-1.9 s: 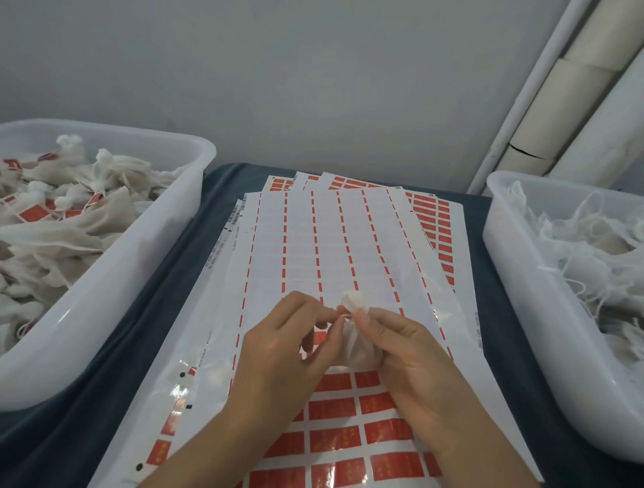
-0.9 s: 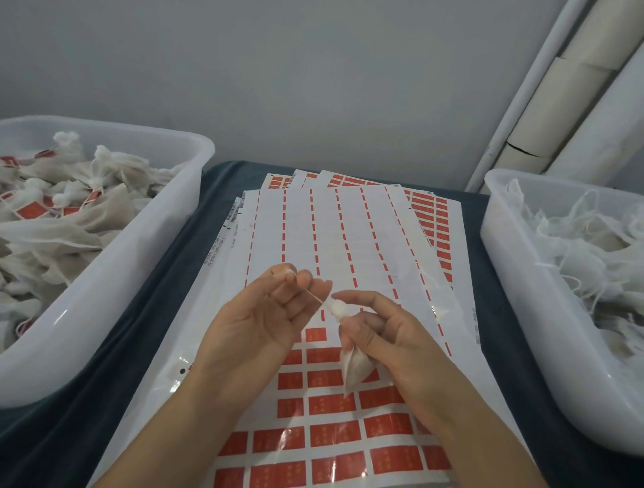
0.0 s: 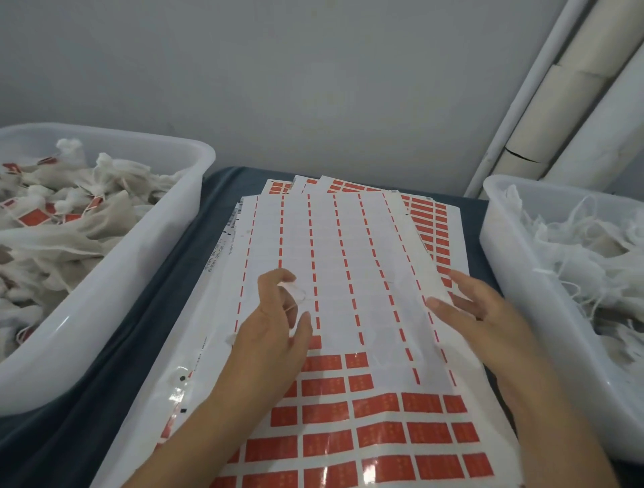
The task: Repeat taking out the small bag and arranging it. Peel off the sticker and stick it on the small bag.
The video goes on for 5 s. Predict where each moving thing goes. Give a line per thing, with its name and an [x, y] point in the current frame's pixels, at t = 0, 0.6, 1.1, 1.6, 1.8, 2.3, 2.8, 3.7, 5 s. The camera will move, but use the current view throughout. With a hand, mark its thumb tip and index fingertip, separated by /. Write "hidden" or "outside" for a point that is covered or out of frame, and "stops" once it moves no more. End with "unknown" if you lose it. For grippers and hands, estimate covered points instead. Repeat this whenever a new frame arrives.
small white drawstring bag: [230, 340] [239, 345] [245, 349] [260, 325] [261, 327] [278, 321] hidden hidden hidden
white sheet of red stickers: [337, 294] [340, 296] [342, 289] [356, 274] [357, 271] [363, 271] [368, 270] [326, 291] [326, 291]
red and white sticker: [314, 342] [314, 342] [314, 342] [314, 342] [341, 339] [350, 338] [349, 336] [328, 306] [368, 256]
left hand: [316, 307]/[294, 282] [319, 313]/[322, 310] [346, 330]/[351, 310] [351, 347]/[353, 310] [349, 342]/[356, 318] [360, 351]/[368, 330] [363, 343]/[364, 333] [333, 307]/[327, 297] [356, 356]/[362, 282]
right hand: [419, 295]/[443, 270] [379, 318]/[406, 292] [365, 329]/[379, 319] [369, 339]/[368, 308] [353, 357]/[352, 332] [360, 346]/[358, 323] [362, 345]/[358, 313] [408, 281]/[455, 238] [328, 348]/[357, 266]

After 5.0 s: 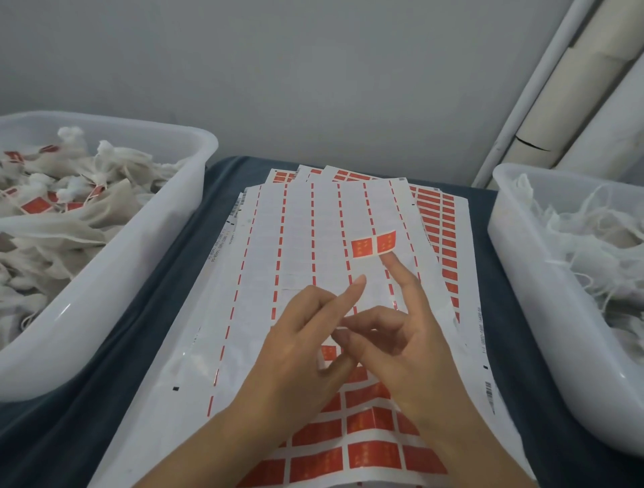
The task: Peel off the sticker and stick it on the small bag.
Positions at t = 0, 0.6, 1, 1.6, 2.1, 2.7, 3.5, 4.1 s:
small white drawstring bag: hidden hidden hidden hidden hidden [315, 360] [303, 366] [295, 371]
red and white sticker: [374, 244] [404, 231] [376, 287] [353, 318] [349, 320] [346, 309] [352, 311] [342, 292]
left hand: [360, 347]/[367, 272] [356, 313]/[361, 319] [343, 306]/[348, 310] [353, 315]/[359, 323] [354, 317]/[357, 328] [341, 307]/[351, 316] [362, 324]/[360, 287] [334, 301]/[346, 288]
right hand: [332, 339]/[363, 256] [366, 313]/[396, 248] [397, 297]/[379, 267] [367, 318]/[358, 313] [361, 322]/[357, 313] [370, 316]/[354, 306] [377, 306]/[365, 313] [374, 306]/[368, 289]

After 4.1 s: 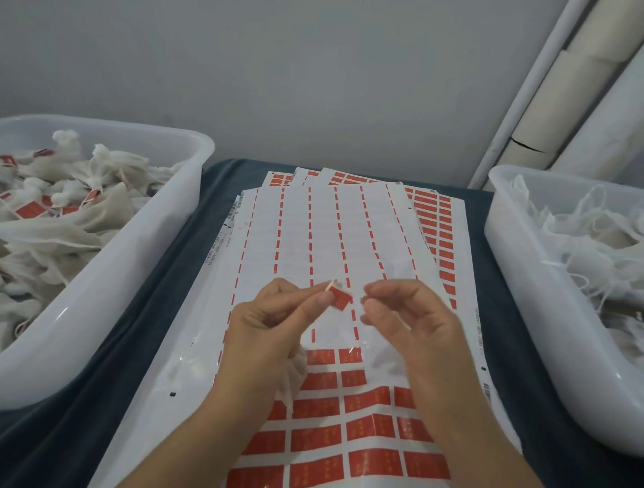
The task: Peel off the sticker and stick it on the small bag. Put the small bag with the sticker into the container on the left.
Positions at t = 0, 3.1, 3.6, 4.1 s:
small white drawstring bag: [293, 374] hidden [68, 222] [68, 222]
small white drawstring bag: hidden [584, 163] [473, 256] [368, 344]
right hand: [371, 309]/[366, 291] [588, 158]/[576, 172] unknown

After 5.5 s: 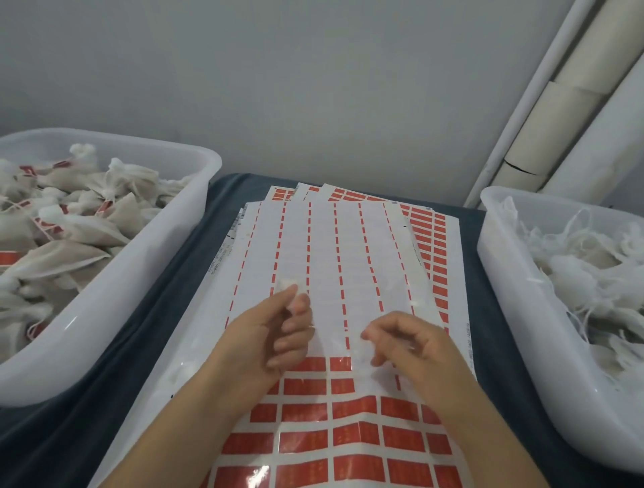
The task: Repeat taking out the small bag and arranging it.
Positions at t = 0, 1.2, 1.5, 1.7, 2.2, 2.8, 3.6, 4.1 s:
small white drawstring bag: [290, 302] [367, 370] [367, 366] [377, 370] [392, 397] [402, 403] [370, 376] [356, 374]
right hand: [370, 333]/[359, 336] [366, 328]/[350, 329] [351, 344]/[343, 328] [357, 342]/[350, 338] [358, 340]/[337, 343] [358, 348]/[329, 361] [354, 340]/[353, 297] [352, 341]/[346, 296]

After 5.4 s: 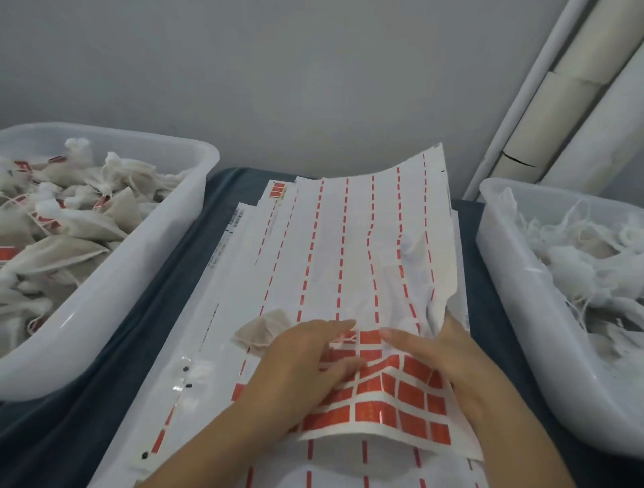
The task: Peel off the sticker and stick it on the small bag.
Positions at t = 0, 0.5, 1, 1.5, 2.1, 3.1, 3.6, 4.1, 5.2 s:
small white drawstring bag: [263, 333] [245, 346] [247, 344] [248, 340] [254, 338] [252, 335] [249, 349] [245, 366] [248, 361]
white sheet of red stickers: [352, 297] [340, 302] [342, 300] [344, 296] [352, 294] [349, 301] [350, 295] [333, 286] [333, 286]
red and white sticker: [360, 337] [360, 337] [360, 337] [360, 337] [360, 329] [352, 332] [324, 300] [365, 328] [388, 249]
left hand: [369, 352]/[361, 310] [360, 348]/[357, 321] [367, 350]/[357, 313] [362, 343]/[358, 317] [363, 339]/[364, 322] [358, 334]/[361, 330] [327, 297]/[319, 295] [360, 338]/[356, 331] [352, 355]/[365, 295]
right hand: [373, 322]/[402, 307] [365, 346]/[378, 320] [371, 341]/[372, 317] [367, 341]/[373, 314] [370, 338]/[372, 311] [361, 333]/[377, 297] [364, 328]/[401, 294] [373, 316]/[357, 337] [331, 346]/[372, 259]

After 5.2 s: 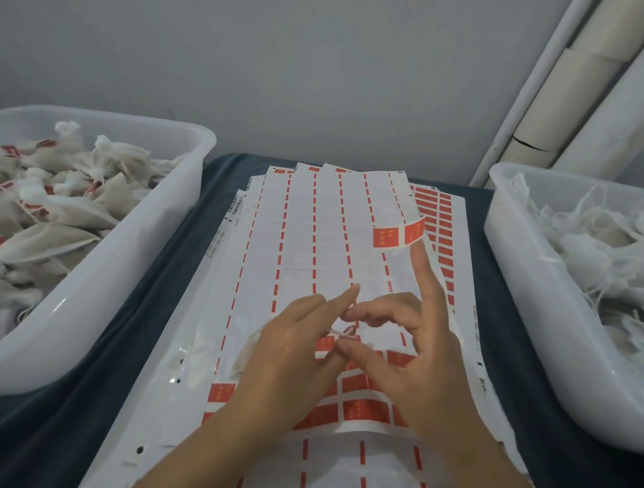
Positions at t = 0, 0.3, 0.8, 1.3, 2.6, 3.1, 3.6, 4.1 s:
small white drawstring bag: [247, 354] [252, 347] hidden hidden hidden hidden [309, 380] [311, 382]
red and white sticker: [401, 235] [422, 228] [368, 328] [360, 320] [364, 321] [348, 300] [354, 305] [357, 308]
left hand: [355, 348]/[369, 286] [369, 334]/[374, 298] [355, 312]/[358, 329] [351, 311]/[357, 325] [359, 339]/[371, 301] [338, 298]/[357, 289] [341, 298]/[360, 301] [347, 305]/[361, 325]
right hand: [333, 339]/[377, 247] [360, 319]/[404, 243] [383, 321]/[363, 295] [372, 315]/[361, 299] [368, 316]/[385, 259] [364, 304]/[377, 279] [370, 326]/[356, 307] [373, 324]/[359, 312]

